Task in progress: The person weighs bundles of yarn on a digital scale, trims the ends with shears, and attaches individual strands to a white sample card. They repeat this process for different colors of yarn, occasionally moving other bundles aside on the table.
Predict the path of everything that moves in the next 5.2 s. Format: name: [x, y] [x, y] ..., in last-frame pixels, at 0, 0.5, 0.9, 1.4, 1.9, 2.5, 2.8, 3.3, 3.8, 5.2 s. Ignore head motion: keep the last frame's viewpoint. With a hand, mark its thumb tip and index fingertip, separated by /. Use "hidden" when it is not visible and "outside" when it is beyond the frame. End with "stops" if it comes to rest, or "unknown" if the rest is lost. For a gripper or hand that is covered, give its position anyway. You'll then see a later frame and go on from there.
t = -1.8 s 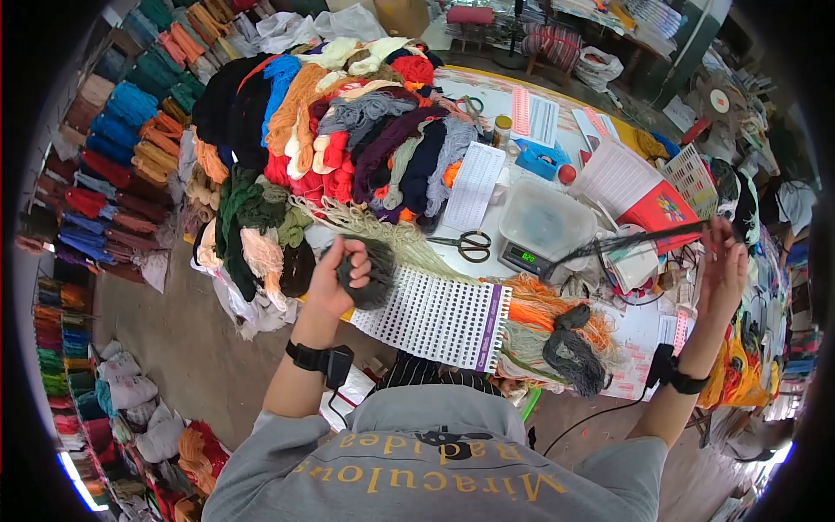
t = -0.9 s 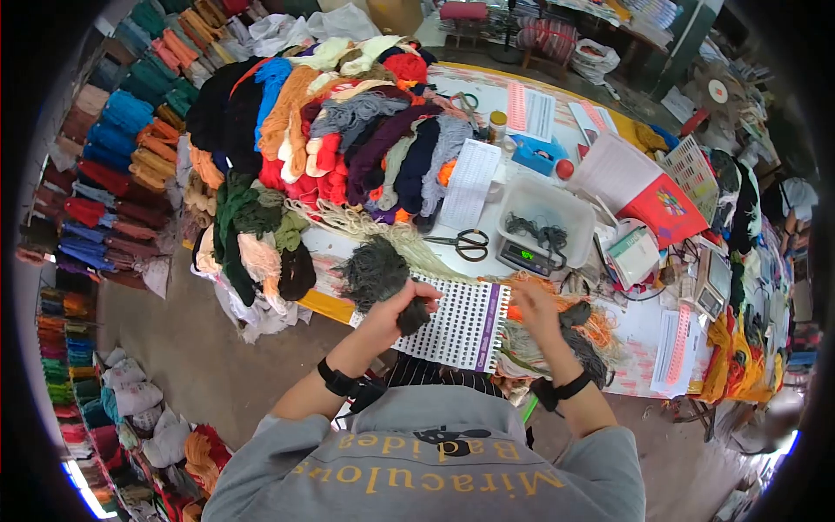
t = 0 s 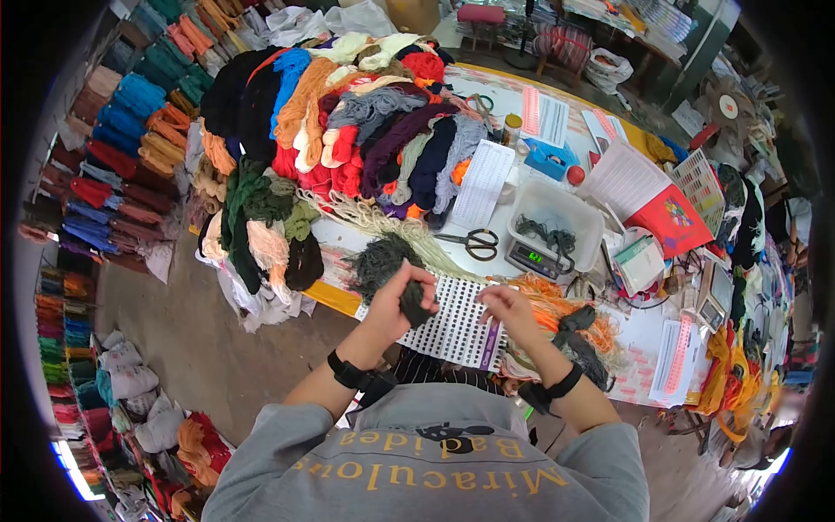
large dark gray-green yarn bundle: [394, 274] [399, 277] [399, 276] [391, 277] [390, 275] [368, 271] [311, 256] [391, 277] [384, 273] [404, 275]
thin bunch of dark gray-green yarn strands: [547, 238] [548, 238] [475, 239] [448, 273] [448, 277] [561, 303] [591, 329] [634, 227] [543, 232] [544, 231]
left hand: [400, 263]/[429, 280] [390, 261]/[426, 278] [403, 253]/[447, 260] [415, 267]/[454, 272] [415, 263]/[453, 266] [269, 225]/[276, 229] [238, 215]/[252, 210] [348, 244]/[377, 255] [374, 262]/[414, 275] [432, 271]/[462, 273]
right hand: [490, 299]/[487, 296] [543, 273]/[549, 264] [459, 298]/[452, 306] [444, 306]/[446, 295] [465, 290]/[463, 299] [650, 319]/[645, 321] [678, 336]/[671, 336] [741, 235]/[731, 226] [562, 263]/[567, 264] [474, 303]/[467, 312]

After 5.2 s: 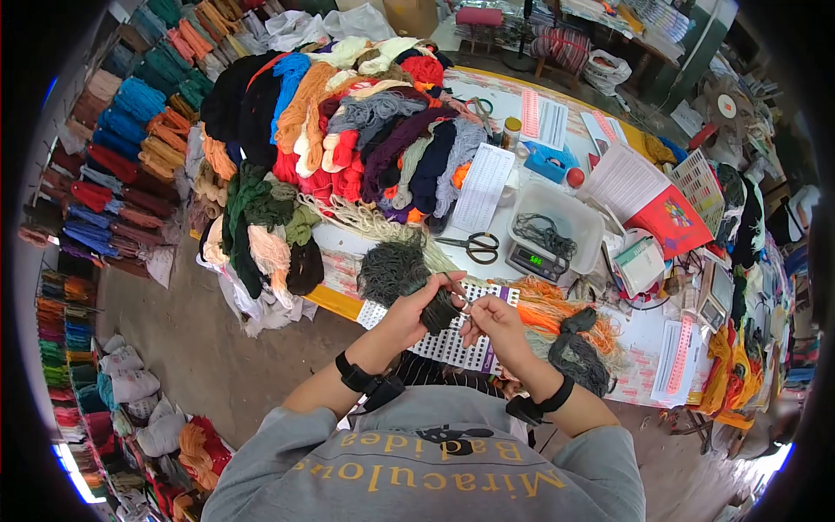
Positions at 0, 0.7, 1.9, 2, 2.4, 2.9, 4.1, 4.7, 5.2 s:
large dark gray-green yarn bundle: [406, 279] [402, 274] [407, 280] [406, 281] [396, 289] [398, 289] [404, 281] [408, 279] [382, 272]
thin bunch of dark gray-green yarn strands: [544, 235] [544, 235] [531, 228] [519, 238] [461, 303] [481, 287] [456, 281] [464, 279] [565, 304]
left hand: [433, 275]/[463, 277] [439, 275]/[451, 279] [429, 260]/[469, 268] [430, 262]/[470, 267] [405, 264]/[450, 276] [410, 264]/[455, 276] [433, 261]/[467, 259] [449, 268]/[470, 262] [281, 227]/[285, 222]
right hand: [475, 307]/[469, 315] [481, 306]/[473, 314] [534, 245]/[534, 253] [497, 269]/[498, 283] [468, 322]/[471, 321] [529, 267]/[517, 278] [473, 296]/[476, 291] [477, 303]/[475, 312] [653, 319]/[650, 323]

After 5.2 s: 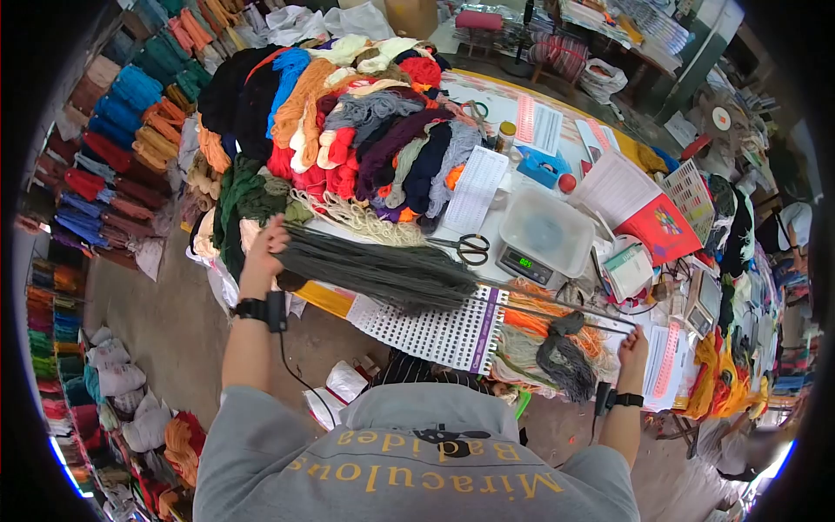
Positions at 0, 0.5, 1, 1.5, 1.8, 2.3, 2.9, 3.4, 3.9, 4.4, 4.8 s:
large dark gray-green yarn bundle: [374, 269] [300, 250] [384, 281] [385, 274] [402, 273] [400, 278] [400, 280] [387, 278] [372, 278] [340, 248] [263, 228]
thin bunch of dark gray-green yarn strands: [555, 307] [624, 329] [605, 234] [544, 236] [547, 236] [547, 236] [547, 236] [547, 236] [546, 237] [312, 235] [297, 221]
left hand: [275, 221]/[280, 216] [263, 206]/[291, 190] [364, 242]/[402, 244] [373, 251]/[406, 263] [436, 271]/[464, 282] [445, 283]/[470, 288] [429, 274]/[459, 280] [397, 275]/[418, 299] [319, 253]/[339, 264] [379, 273]/[393, 271] [257, 200]/[271, 207]
right hand: [641, 323]/[638, 326] [673, 309]/[668, 308] [718, 225]/[708, 218] [551, 276]/[557, 274] [503, 294]/[502, 288] [457, 308]/[456, 308] [476, 298]/[471, 308] [519, 293]/[521, 285] [542, 278]/[546, 277] [387, 266]/[392, 257] [414, 212]/[408, 216]

